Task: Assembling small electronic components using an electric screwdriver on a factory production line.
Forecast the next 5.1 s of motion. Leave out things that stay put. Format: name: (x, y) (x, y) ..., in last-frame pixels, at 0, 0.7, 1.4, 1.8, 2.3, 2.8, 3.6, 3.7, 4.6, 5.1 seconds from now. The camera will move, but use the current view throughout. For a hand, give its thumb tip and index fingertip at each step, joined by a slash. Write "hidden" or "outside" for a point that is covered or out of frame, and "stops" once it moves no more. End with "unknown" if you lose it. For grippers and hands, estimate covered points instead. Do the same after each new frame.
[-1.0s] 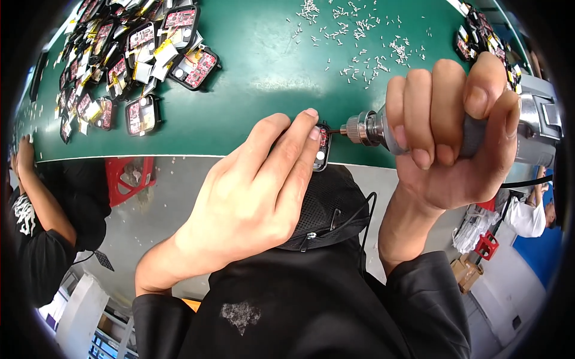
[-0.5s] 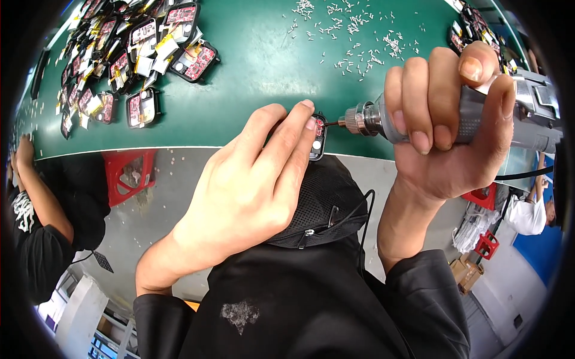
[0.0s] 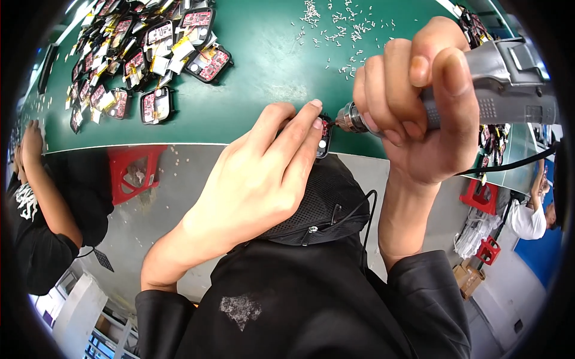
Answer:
grey electric screwdriver: (449, 101) (499, 160) (466, 142) (466, 147) (461, 168) (451, 176) (443, 130) (440, 127) (445, 130) (382, 175)
black casing with red circuit board: (322, 136) (117, 106) hidden hidden hidden hidden hidden hidden hidden hidden
black casing with red circuit board: hidden hidden hidden hidden hidden hidden hidden hidden (305, 97) (319, 128)
left hand: (292, 158)/(315, 122) (115, 106)/(109, 76) (277, 30)/(285, 18) (262, 68)/(260, 67) (313, 173)/(318, 178) (321, 174)/(316, 178) unknown
right hand: (477, 68)/(422, 74) (512, 173)/(495, 149) (464, 135)/(455, 134) (467, 141)/(455, 140) (520, 154)/(511, 150) (505, 162)/(495, 157) (453, 112)/(445, 115) (448, 111)/(439, 116) (457, 124)/(445, 125) (359, 161)/(353, 162)

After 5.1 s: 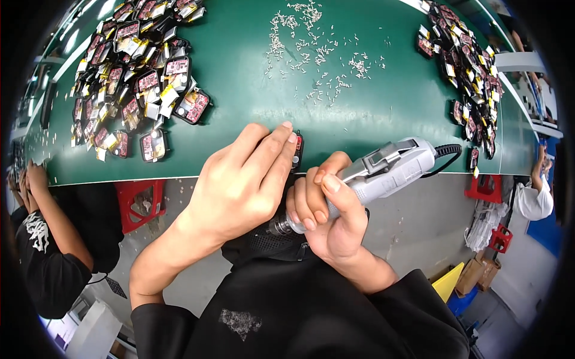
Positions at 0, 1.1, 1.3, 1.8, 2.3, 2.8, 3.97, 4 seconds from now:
grey electric screwdriver: (355, 186) (387, 115) (378, 113) (368, 91) (453, 145) (428, 145) (433, 163) (435, 168)
black casing with red circuit board: (295, 151) (304, 156) (304, 157) (301, 151) (120, 126) hidden hidden hidden
left hand: (275, 163)/(287, 138) (273, 179)/(288, 144) (278, 178)/(288, 146) (280, 173)/(290, 141) (122, 135)/(103, 112) (221, 71)/(227, 47) (276, 172)/(275, 170) (280, 176)/(279, 174)
right hand: (331, 176)/(326, 177) (471, 86)/(417, 82) (456, 71)/(408, 84) (384, 71)/(354, 94) (470, 143)/(456, 131) (442, 132)/(432, 131) (469, 141)/(459, 142) (477, 146)/(467, 146)

